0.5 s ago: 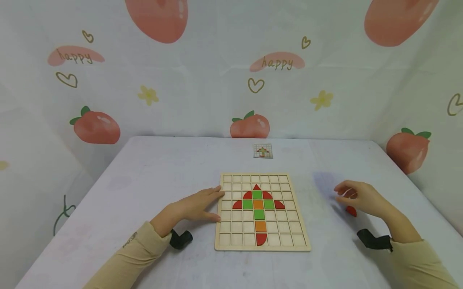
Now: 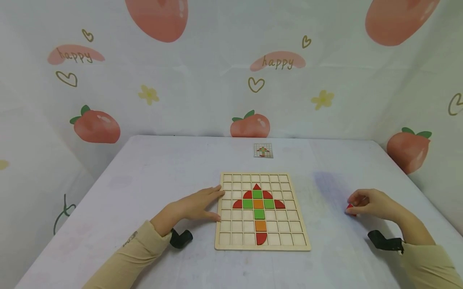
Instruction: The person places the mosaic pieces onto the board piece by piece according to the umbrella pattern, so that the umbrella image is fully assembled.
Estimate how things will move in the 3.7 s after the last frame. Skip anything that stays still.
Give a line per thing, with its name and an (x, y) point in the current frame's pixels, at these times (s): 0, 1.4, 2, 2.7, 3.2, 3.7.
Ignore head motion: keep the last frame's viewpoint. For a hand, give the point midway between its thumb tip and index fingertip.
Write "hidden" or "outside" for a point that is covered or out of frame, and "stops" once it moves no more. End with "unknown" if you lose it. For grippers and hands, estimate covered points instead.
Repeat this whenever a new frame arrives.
red quarter-circle mosaic piece: (351, 209) (303, 206) (264, 223) (249, 238) (249, 239) hidden
right hand: (348, 211) (299, 211) (260, 230) (246, 244) (246, 244) unknown

